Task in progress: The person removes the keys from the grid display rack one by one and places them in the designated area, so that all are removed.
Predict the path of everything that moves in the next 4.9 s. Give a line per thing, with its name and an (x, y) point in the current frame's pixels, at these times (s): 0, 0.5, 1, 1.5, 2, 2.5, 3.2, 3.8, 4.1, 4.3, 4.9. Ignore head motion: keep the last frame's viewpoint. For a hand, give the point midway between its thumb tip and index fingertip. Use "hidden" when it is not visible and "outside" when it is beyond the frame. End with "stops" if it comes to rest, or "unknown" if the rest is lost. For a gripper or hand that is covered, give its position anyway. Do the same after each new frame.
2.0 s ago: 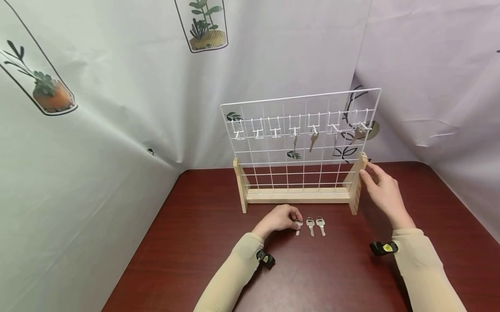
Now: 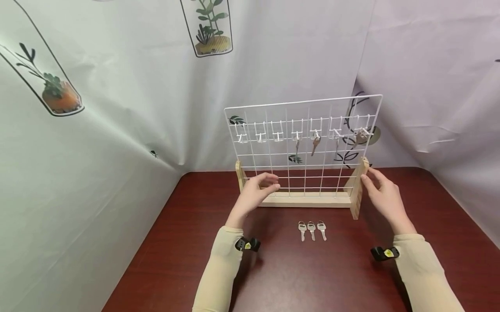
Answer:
silver key with ring: (298, 146) (298, 146) (298, 146) (299, 144) (301, 149) (302, 150) (295, 165) (283, 188) (284, 197) (283, 204) (284, 215)
left hand: (277, 184) (282, 165) (293, 147) (296, 142) (299, 143) (299, 144) (293, 159) (283, 182) (283, 193) (282, 199) (283, 211)
right hand: (366, 172) (366, 172) (366, 171) (364, 173) (364, 161) stops

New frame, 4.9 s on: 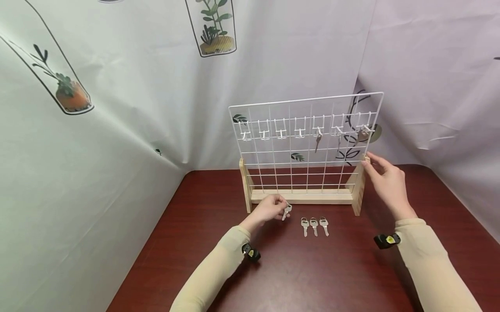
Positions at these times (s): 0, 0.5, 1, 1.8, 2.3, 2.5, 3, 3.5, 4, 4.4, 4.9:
silver key with ring: (287, 211) (289, 218) (289, 220) (292, 223) (293, 224) stops
left hand: (286, 207) (288, 214) (287, 216) (291, 220) (292, 221) (292, 222) stops

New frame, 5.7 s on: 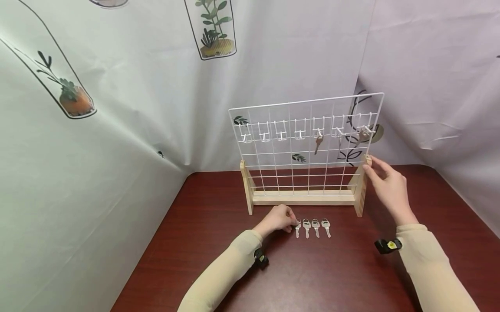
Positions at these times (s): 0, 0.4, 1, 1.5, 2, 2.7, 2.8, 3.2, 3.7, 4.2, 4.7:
left hand: (294, 226) (295, 214) (297, 174) (303, 156) (308, 146) (313, 141) (315, 141) stops
right hand: (368, 160) (369, 167) (369, 173) stops

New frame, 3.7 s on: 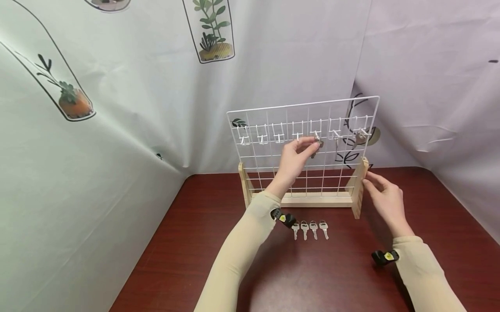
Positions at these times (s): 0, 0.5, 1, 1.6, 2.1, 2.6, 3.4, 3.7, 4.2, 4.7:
silver key with ring: (318, 147) (317, 149) (317, 148) (316, 159) (299, 180) (289, 195) (280, 213) (281, 218) (284, 223) (282, 225)
left hand: (318, 142) (316, 144) (316, 144) (316, 152) (299, 177) (289, 192) (279, 210) (280, 216) (282, 222) (280, 224)

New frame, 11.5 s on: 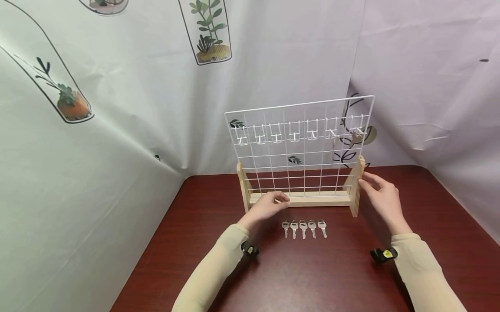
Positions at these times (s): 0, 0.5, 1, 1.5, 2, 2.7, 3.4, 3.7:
left hand: (287, 205) (298, 194) (307, 183) (316, 170) (326, 154) (337, 146) (338, 141) (339, 140)

